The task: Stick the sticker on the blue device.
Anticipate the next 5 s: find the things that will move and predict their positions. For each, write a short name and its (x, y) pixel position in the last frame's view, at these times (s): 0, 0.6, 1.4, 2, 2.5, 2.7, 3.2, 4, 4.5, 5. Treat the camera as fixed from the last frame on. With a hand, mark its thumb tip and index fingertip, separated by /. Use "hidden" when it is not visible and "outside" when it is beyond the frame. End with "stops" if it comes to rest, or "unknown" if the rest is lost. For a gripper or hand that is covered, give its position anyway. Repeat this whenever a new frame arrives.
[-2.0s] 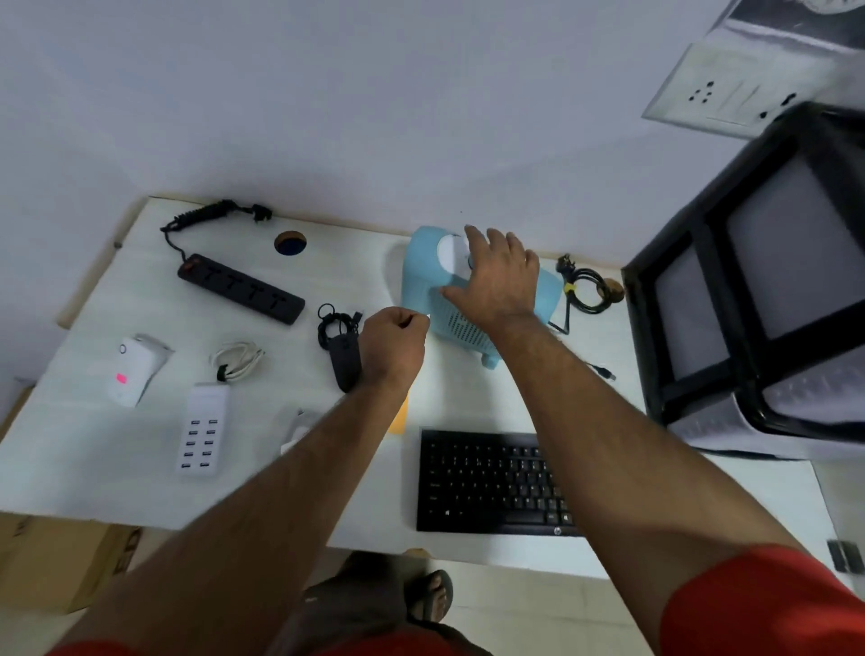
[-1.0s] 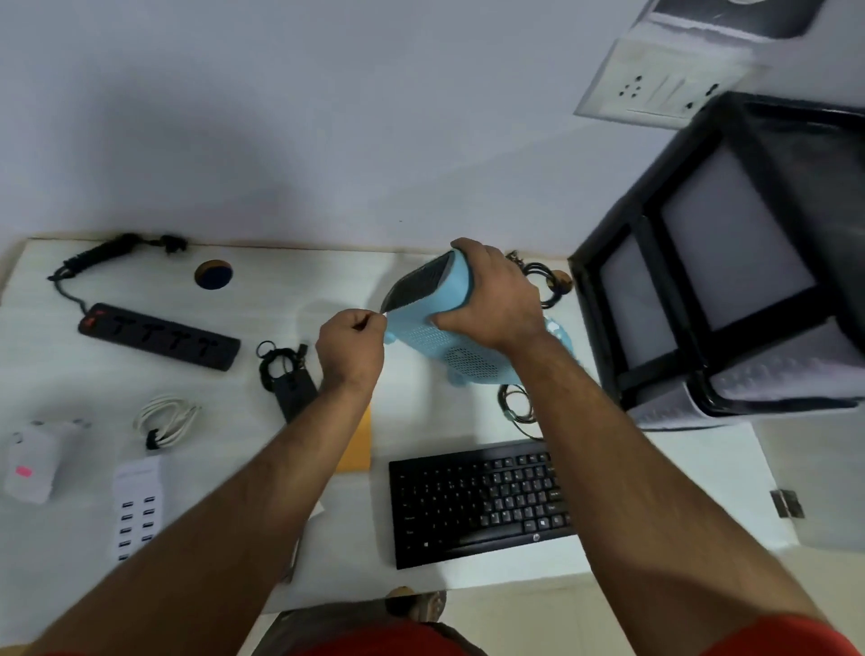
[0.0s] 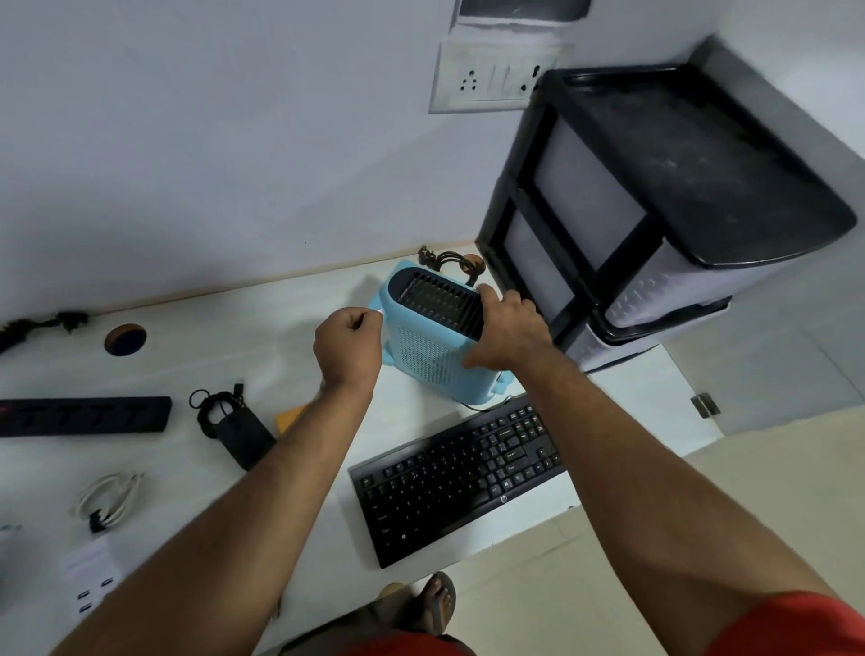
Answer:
light blue fan heater: (439, 331) (431, 334) (465, 354) (467, 361) (469, 361) (471, 358) (462, 358) stops
left hand: (372, 317)/(378, 330) (360, 306)/(366, 312) (409, 325)/(417, 326) (413, 331)/(415, 334) (420, 340)/(427, 345) (406, 355)/(427, 336) (404, 360)/(419, 336) (424, 351)/(430, 342) (463, 357)/(436, 316) (411, 329)/(408, 311)
right hand: (463, 363)/(484, 292) (412, 336)/(447, 266) (474, 397)/(511, 324) (471, 406)/(510, 333) (471, 406)/(509, 332) (472, 405)/(512, 331) (464, 403)/(502, 328) (466, 403)/(505, 328) (457, 398)/(496, 317) (464, 392)/(530, 339)

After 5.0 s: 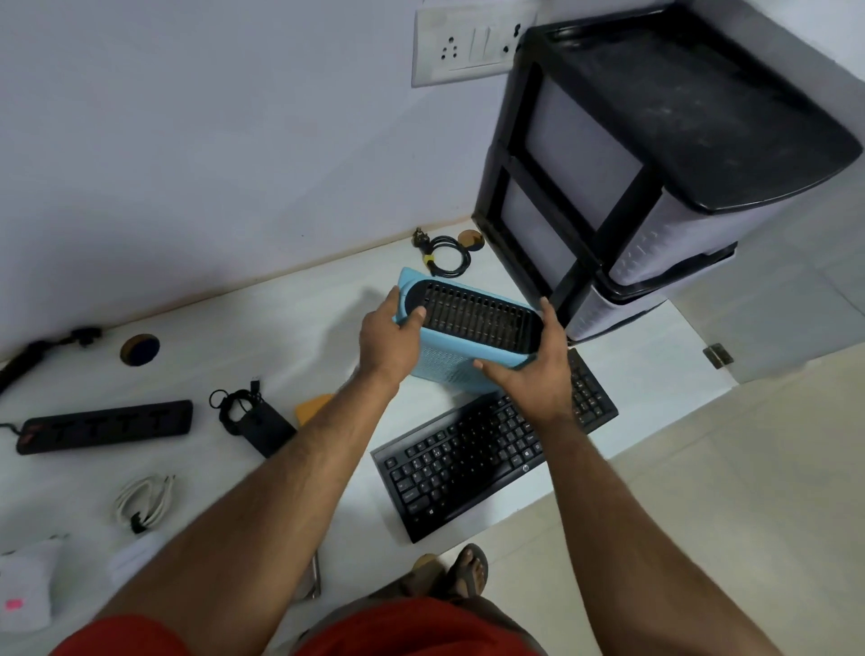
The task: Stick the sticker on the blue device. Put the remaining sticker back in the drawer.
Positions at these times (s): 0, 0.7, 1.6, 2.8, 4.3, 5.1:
light blue fan heater: (466, 331) (434, 324) (365, 286) (348, 302) stops
white sticker sheet: hidden (292, 535) (292, 535) (293, 526) (811, 371) (850, 267)
lavender plastic drawer: (655, 210) (655, 210) (655, 210) (655, 210) (655, 210) (663, 234)
left hand: (415, 307)/(411, 290) (375, 298)/(380, 282) (281, 287)/(296, 291) (257, 524)/(262, 516) (745, 297)/(756, 301) (733, 274)/(745, 268)
right hand: (475, 364)/(535, 305) (506, 357)/(496, 358) (399, 286)/(430, 271) (302, 521)/(325, 511) (854, 367)/(850, 351) outside

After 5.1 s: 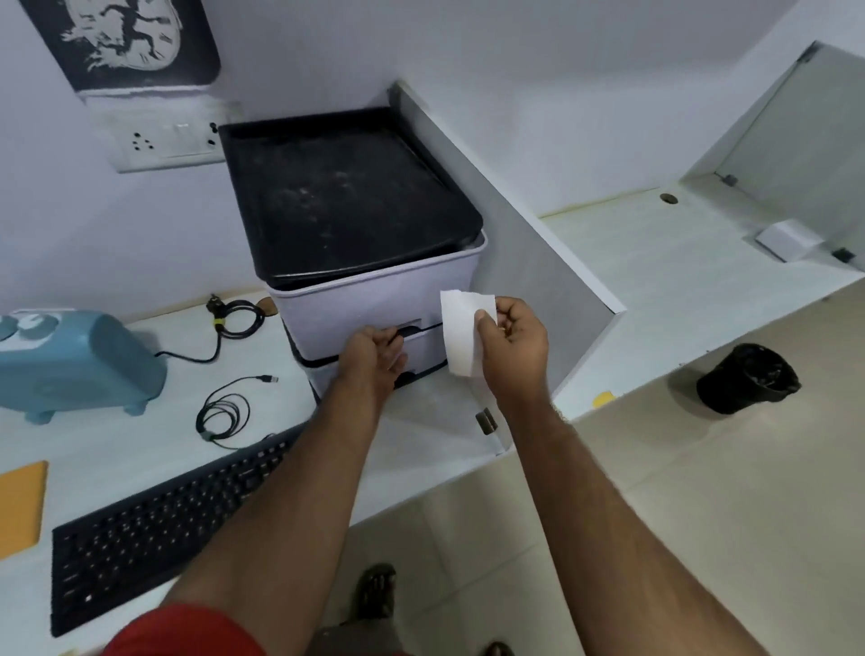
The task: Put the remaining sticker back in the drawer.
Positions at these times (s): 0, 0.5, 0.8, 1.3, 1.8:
white sticker sheet: (465, 330) (473, 310) (411, 260) (396, 313) (394, 324)
lavender plastic drawer: (378, 300) (390, 348) (397, 344) (393, 337) (396, 336)
left hand: (387, 337)/(398, 331) (411, 386)/(417, 385) (410, 383)/(417, 384) (405, 383)/(408, 386) (407, 381)/(406, 387)
right hand: (486, 316)/(485, 309) (473, 286)/(457, 276) (424, 247)/(412, 239) (407, 299)/(404, 299) (392, 302)/(406, 310)

